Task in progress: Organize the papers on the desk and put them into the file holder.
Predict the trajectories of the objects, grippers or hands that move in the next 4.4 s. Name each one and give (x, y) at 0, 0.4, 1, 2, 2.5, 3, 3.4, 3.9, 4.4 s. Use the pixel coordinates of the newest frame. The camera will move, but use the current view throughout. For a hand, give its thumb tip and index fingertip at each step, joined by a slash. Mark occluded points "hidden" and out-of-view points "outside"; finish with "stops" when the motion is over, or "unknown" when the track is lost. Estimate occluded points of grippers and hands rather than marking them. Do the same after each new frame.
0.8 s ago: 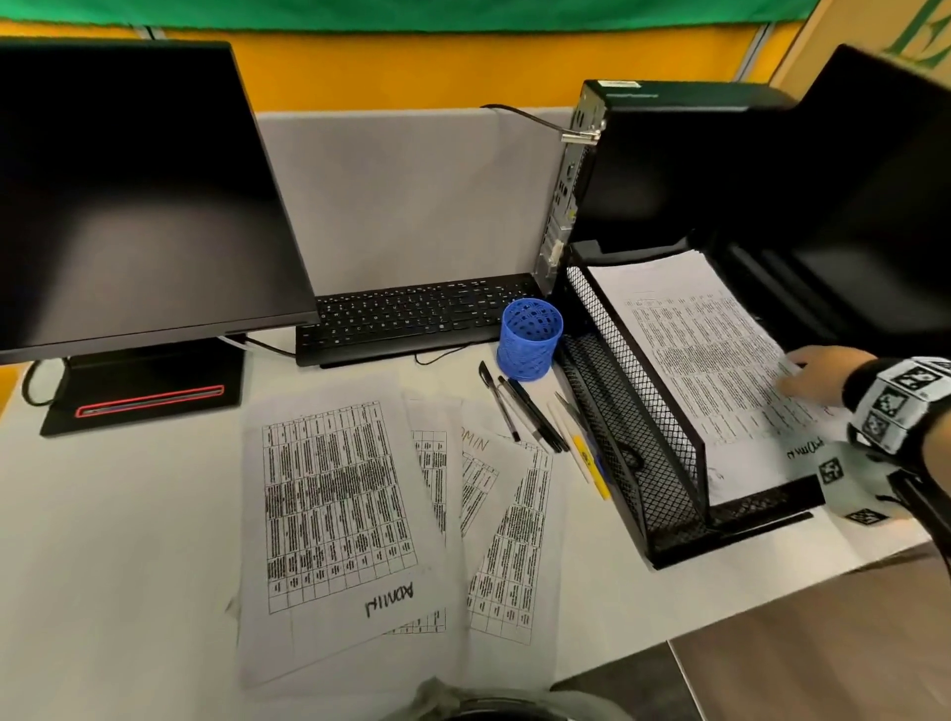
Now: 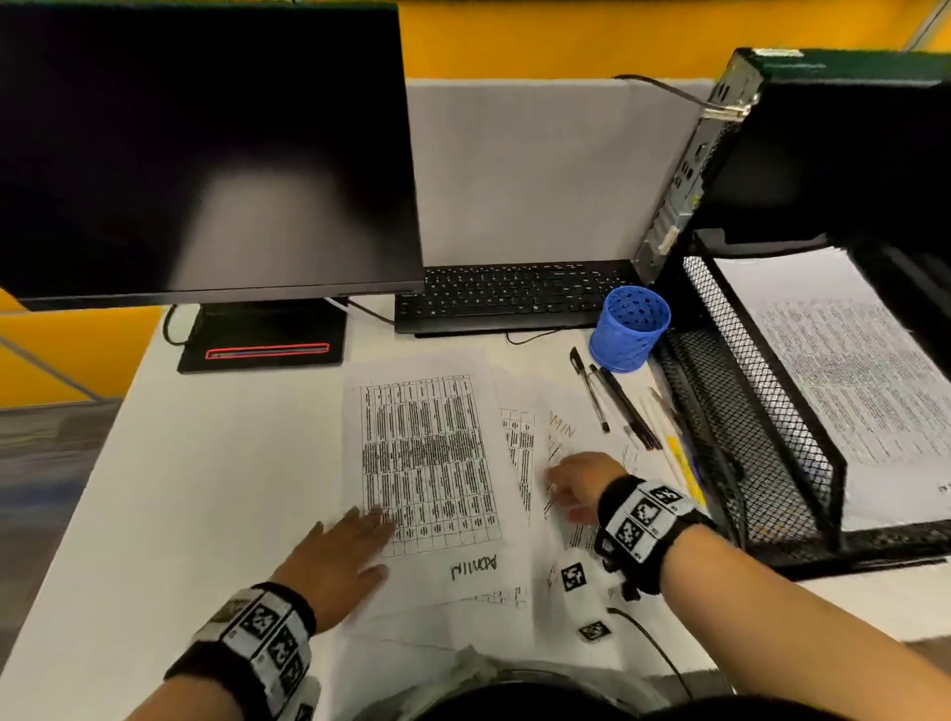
stack of printed papers marked ADMIN: (453, 491) (454, 513) (437, 528) (421, 533) (436, 525) (437, 543) (445, 540) (432, 537) (425, 524)
left hand: (389, 560)/(395, 511) (373, 598)/(412, 560) (395, 526)/(389, 485) (360, 525)/(349, 478) (387, 513)/(373, 457) (392, 561)/(383, 526) (394, 556)/(383, 535) (383, 563)/(372, 540) (378, 552)/(369, 546)
right hand: (542, 475)/(549, 483) (506, 481)/(528, 471) (558, 498)/(529, 471) (527, 472)/(507, 466) (559, 488)/(550, 453) (554, 454)/(550, 428) (607, 457)/(598, 439) (546, 480)/(552, 442) (515, 466)/(559, 466)

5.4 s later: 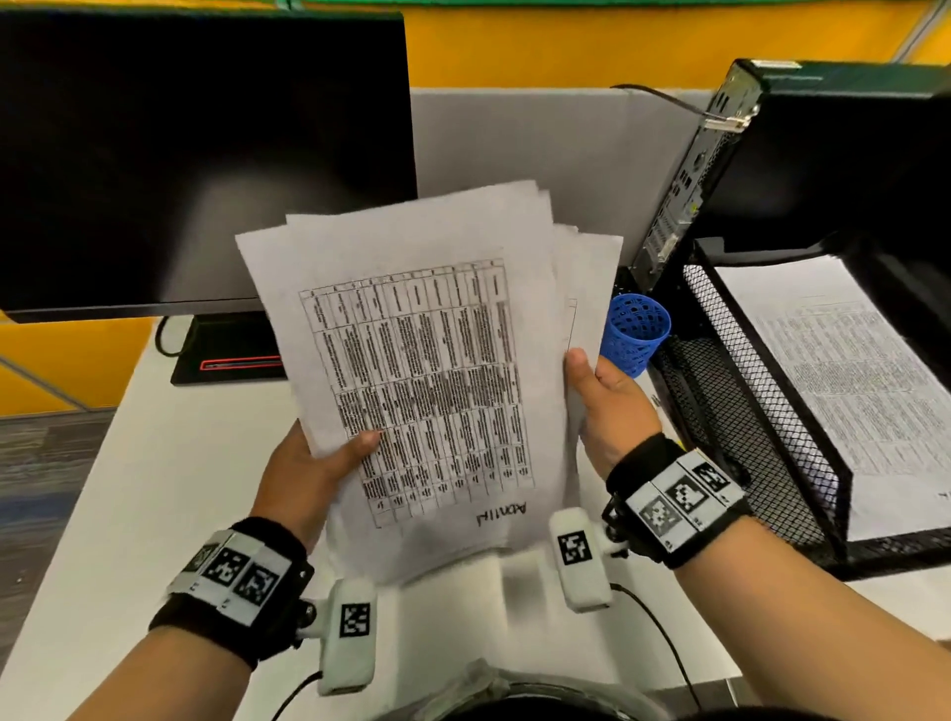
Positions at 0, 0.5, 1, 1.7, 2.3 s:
stack of printed papers marked ADMIN: (431, 384) (433, 386) (460, 358) (471, 360) (462, 359)
left hand: (384, 434)/(368, 396) (387, 417)/(324, 350) (421, 403)/(388, 344) (388, 399)/(371, 346) (386, 398)/(398, 369)
right hand: (564, 341)/(535, 350) (524, 386)/(525, 357) (534, 374)/(563, 382) (544, 385)/(554, 343) (581, 419)/(577, 393)

